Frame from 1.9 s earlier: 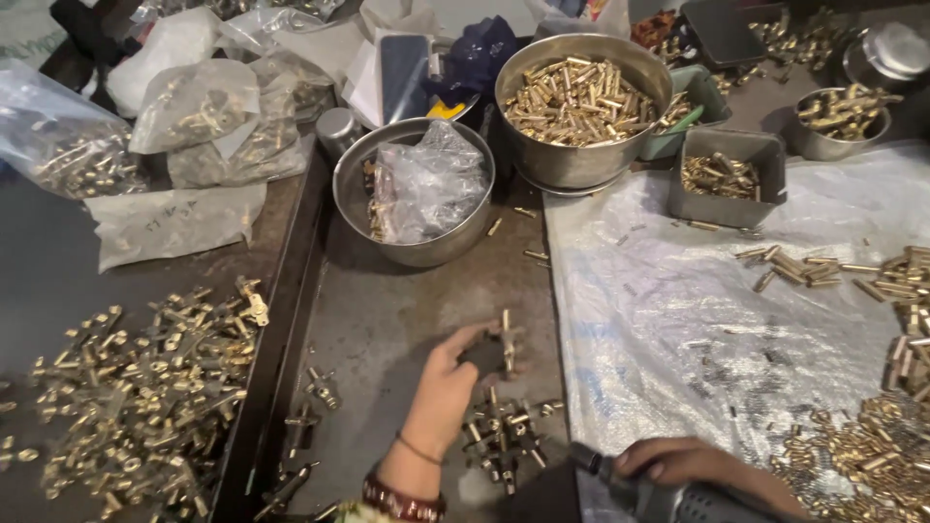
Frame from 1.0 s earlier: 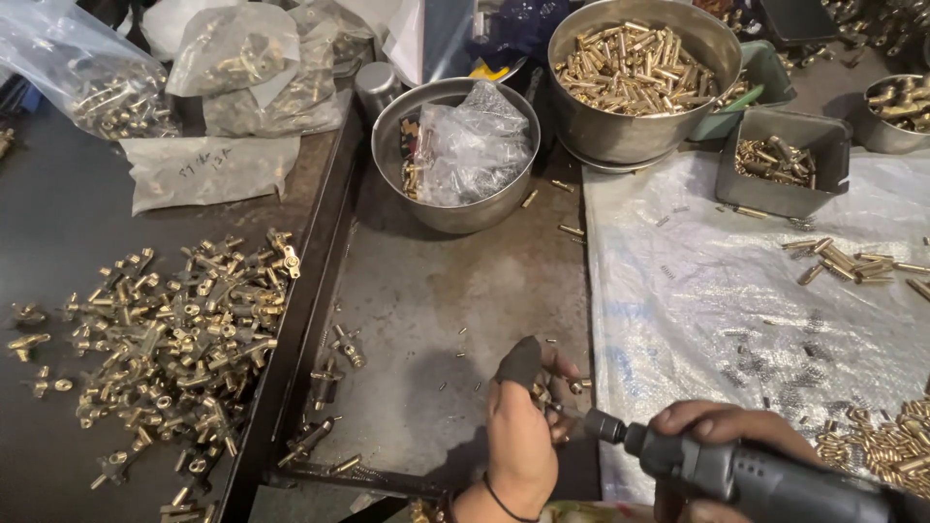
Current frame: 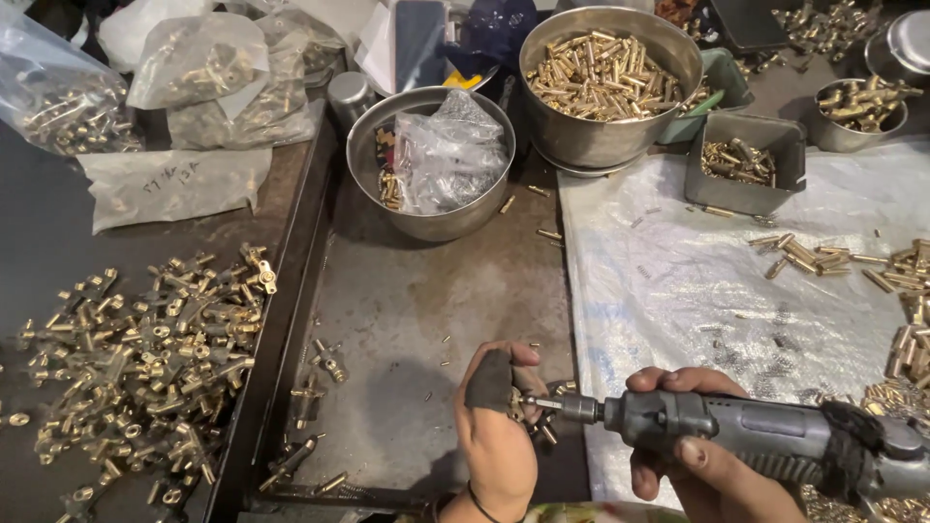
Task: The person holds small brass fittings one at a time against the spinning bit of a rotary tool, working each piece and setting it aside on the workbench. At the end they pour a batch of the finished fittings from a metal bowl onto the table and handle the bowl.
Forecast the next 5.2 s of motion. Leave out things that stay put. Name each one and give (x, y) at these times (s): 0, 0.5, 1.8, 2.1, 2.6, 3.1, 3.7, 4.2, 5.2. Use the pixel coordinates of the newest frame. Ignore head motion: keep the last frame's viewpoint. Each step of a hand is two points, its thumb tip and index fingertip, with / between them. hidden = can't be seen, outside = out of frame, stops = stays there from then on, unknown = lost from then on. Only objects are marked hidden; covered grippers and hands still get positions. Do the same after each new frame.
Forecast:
grey rotary power tool: (756, 433) (733, 476) hidden (699, 488) (718, 470) (631, 494) (622, 495) (622, 499) (703, 493)
brass cross fitting: hidden hidden (475, 394) (497, 428) (517, 415) (520, 419) (513, 434) hidden hidden
brass cross fitting: hidden hidden (497, 365) (497, 365) (497, 365) (497, 365) (497, 365) (494, 367) (517, 407)
left hand: (492, 358)/(529, 362) (489, 366)/(521, 375) (484, 435)/(491, 395) (506, 392)/(518, 386) (510, 370)/(542, 408) (514, 373)/(553, 407) (524, 397)/(549, 418) (503, 393)/(482, 366) (512, 358)/(542, 404)
right hand: (690, 449)/(676, 385) (657, 496)/(663, 428) (632, 503)/(603, 514) (715, 470)/(640, 460) (654, 487)/(666, 427) (692, 512)/(664, 499) (690, 517)/(666, 506) (679, 520)/(652, 505) (679, 500)/(662, 453)

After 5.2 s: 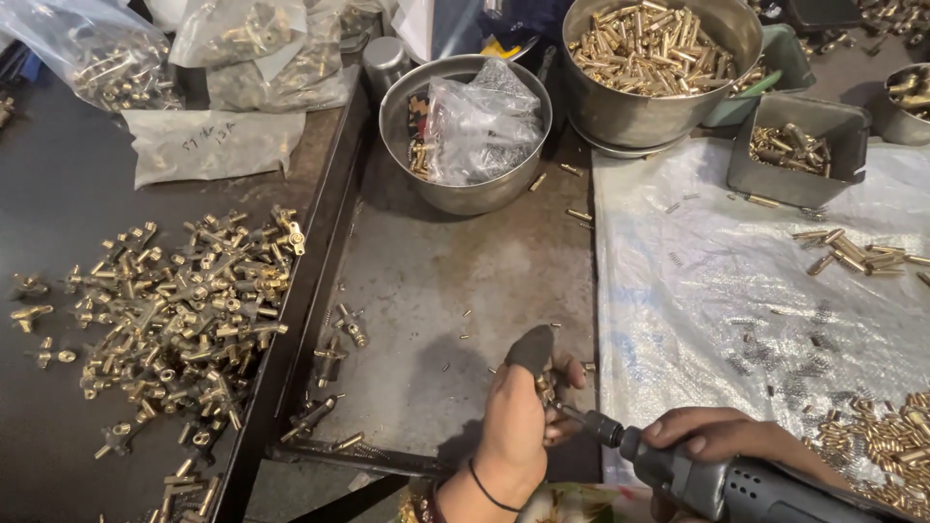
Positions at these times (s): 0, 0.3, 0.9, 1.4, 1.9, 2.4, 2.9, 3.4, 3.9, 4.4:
grey rotary power tool: (741, 488) (770, 442) (833, 438) (788, 484) (759, 477) (749, 483) (711, 498) (734, 495) (748, 489) (736, 488)
brass cross fitting: (546, 386) (551, 394) (287, 285) hidden hidden hidden hidden hidden hidden hidden
brass cross fitting: (530, 428) (530, 428) (530, 428) (553, 391) (527, 397) (550, 389) (553, 392) (559, 402) (547, 391) (543, 396)
left hand: (543, 336)/(572, 385) (524, 345)/(557, 359) (332, 304)/(338, 273) (542, 403)/(547, 380) (531, 339)/(543, 345) (549, 341)/(569, 384) (546, 348)/(573, 376) (553, 360)/(576, 380) (535, 345)/(567, 378) (536, 345)/(568, 379)
right hand: (713, 493)/(699, 443) (705, 465)/(709, 395) (770, 448)/(828, 392) (701, 486)/(740, 427) (678, 477)/(707, 418) (765, 473)/(709, 441) (722, 495)/(696, 473) (753, 482)/(704, 465) (678, 507)/(702, 442) (690, 500)/(684, 445)

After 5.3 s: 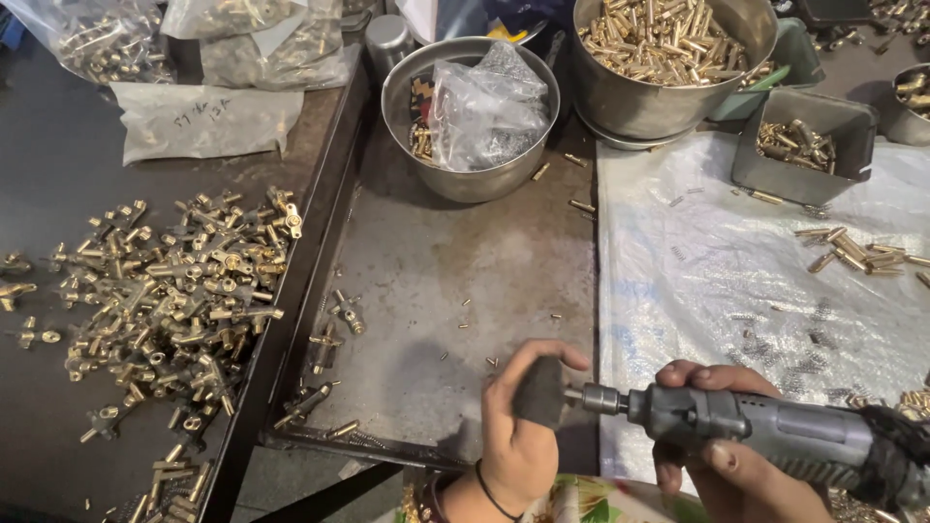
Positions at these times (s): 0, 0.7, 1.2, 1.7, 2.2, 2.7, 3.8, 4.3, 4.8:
grey rotary power tool: (770, 431) (772, 463) (748, 474) (739, 476) (728, 488) (664, 504) (721, 491) (713, 490) (723, 492)
brass cross fitting: hidden (510, 375) (476, 346) (545, 386) (542, 382) (548, 398) (372, 339) stops
brass cross fitting: hidden (531, 393) (531, 393) hidden hidden hidden (531, 411) (479, 404) (517, 369)
left hand: (541, 365)/(569, 362) (507, 430)/(500, 367) (482, 339)/(489, 318) (543, 336)/(563, 373) (531, 330)/(566, 372) (532, 369)/(562, 371) (481, 422)/(494, 398) (460, 386)/(449, 364) (533, 385)/(535, 373)
right hand: (708, 451)/(700, 386) (683, 477)/(704, 408) (666, 485)/(681, 422) (663, 487)/(677, 424) (658, 508)/(686, 438) (691, 507)/(660, 495) (705, 492)/(680, 455) (656, 502)/(669, 448) (655, 505)/(682, 444)

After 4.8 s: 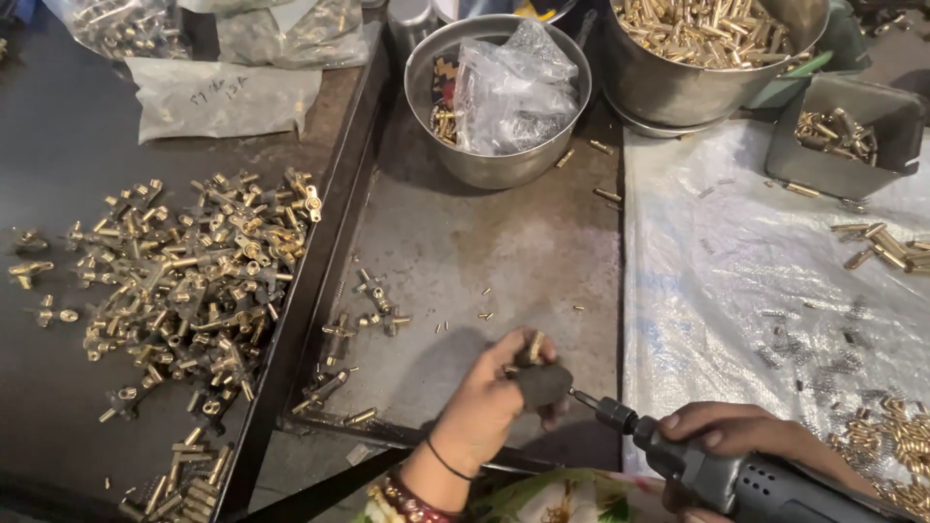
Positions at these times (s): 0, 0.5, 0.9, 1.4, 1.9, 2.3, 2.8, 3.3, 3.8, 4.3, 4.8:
grey rotary power tool: (748, 485) (743, 472) (704, 495) (633, 472) (624, 441) (663, 477) (668, 474) (665, 466) (660, 466) (654, 467) (655, 474)
brass cross fitting: (392, 321) (392, 321) (392, 321) (392, 321) (392, 321) (392, 321) (392, 321) (392, 321) (392, 321) (392, 321) (433, 315)
brass cross fitting: (535, 356) (551, 387) (546, 378) (560, 395) hidden hidden hidden hidden hidden hidden hidden
handful of brass fittings: (357, 314) (357, 314) (357, 314) (357, 314) (357, 314) (357, 314) (406, 300) (399, 314) (399, 314) (399, 314) (406, 299)
left hand: (552, 373)/(554, 361) (548, 337)/(570, 381) (541, 329)/(573, 373) (567, 363)/(582, 395) (433, 331)/(442, 341) (403, 395)/(352, 318) (424, 355)/(414, 266) (332, 346)/(344, 311) (352, 369)/(351, 326) (389, 375)/(396, 340) (439, 341)/(431, 272)
right hand: (676, 496)/(707, 435) (684, 495)/(693, 435) (716, 495)/(691, 483) outside/(613, 511) outside/(664, 516) (726, 451)/(679, 454) (711, 489)/(679, 474) (713, 475)/(675, 463) (705, 480)/(671, 465) (695, 477)/(663, 462) (704, 465)/(672, 473)

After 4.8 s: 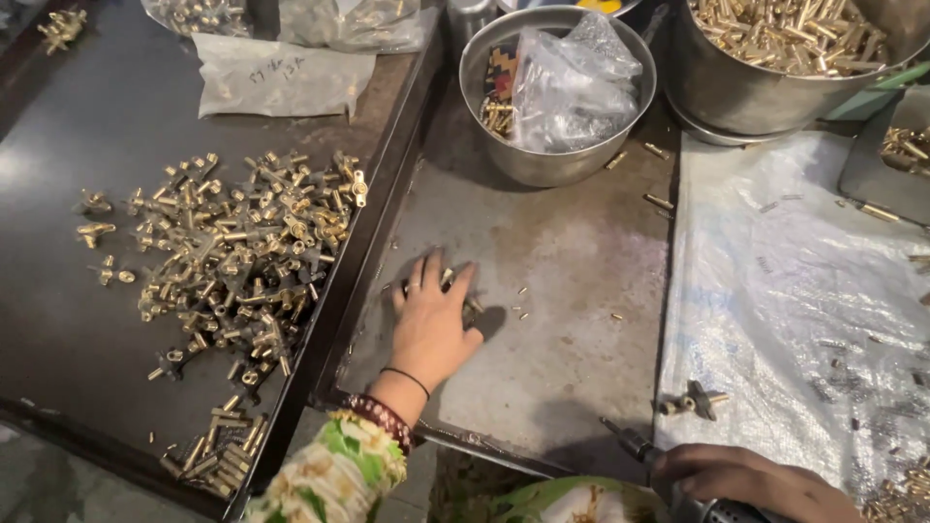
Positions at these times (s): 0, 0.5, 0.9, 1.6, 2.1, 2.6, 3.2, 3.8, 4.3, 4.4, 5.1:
grey rotary power tool: (690, 497) (711, 500) (891, 480) outside (905, 444) outside stops
brass cross fitting with protruding screw: (693, 401) (693, 401) (693, 401) (717, 331) (784, 315) (862, 297) (859, 325) (833, 317) (817, 326) (807, 321) (816, 298)
handful of brass fittings: (445, 286) (318, 215) hidden hidden hidden hidden hidden hidden hidden hidden hidden
left hand: (473, 331)/(472, 262) (354, 275)/(351, 216) (578, 388)/(586, 355) (728, 351)/(745, 339) outside (877, 275)/(891, 287) (866, 287)/(873, 323) (835, 284)/(854, 310) (813, 289)/(826, 318) (818, 290)/(830, 320) (824, 263)/(843, 279)
right hand: (743, 494)/(706, 497) (747, 512)/(716, 490) (799, 470)/(852, 426) outside outside/(915, 458) outside outside outside outside outside (929, 326)/(921, 310)

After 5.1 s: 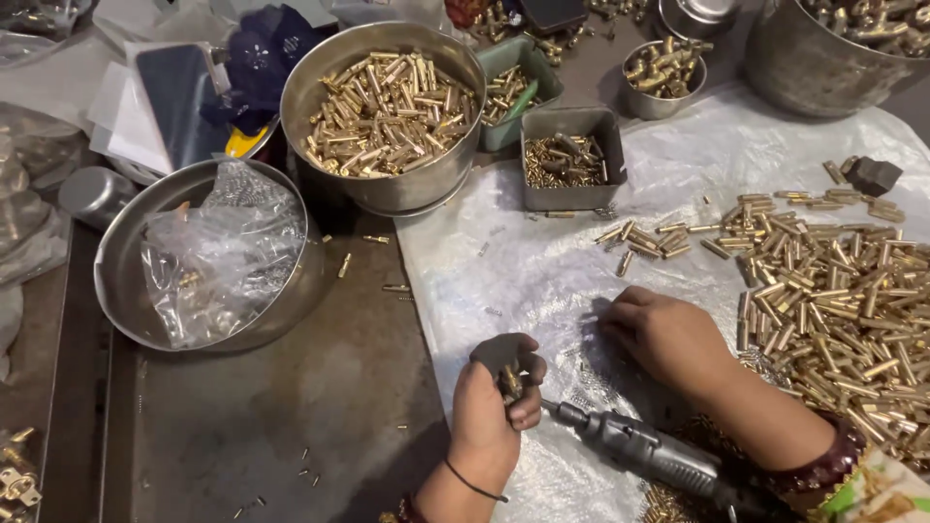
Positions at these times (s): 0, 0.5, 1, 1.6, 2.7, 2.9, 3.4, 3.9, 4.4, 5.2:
grey rotary power tool: (654, 453) (654, 453) (656, 462) (658, 471) (802, 522) outside outside outside (665, 455) hidden
brass cross fitting with protruding screw: (510, 382) (522, 392) (524, 430) hidden (538, 469) (542, 462) (533, 471) (473, 461) hidden hidden
left hand: (505, 341)/(526, 345) (510, 347)/(533, 346) (519, 381)/(538, 374) (577, 485)/(591, 437) (536, 417)/(571, 451) (531, 412)/(568, 456) (521, 417)/(565, 441) (472, 443)/(487, 449) outside/(330, 486) (19, 486)/outside
right hand: (612, 334)/(604, 320) (567, 401)/(552, 376) (554, 448)/(552, 427) outside outside/(740, 455) outside/(727, 511) outside/(716, 521) outside/(723, 507) (621, 472)/(611, 430) (678, 472)/(670, 438)

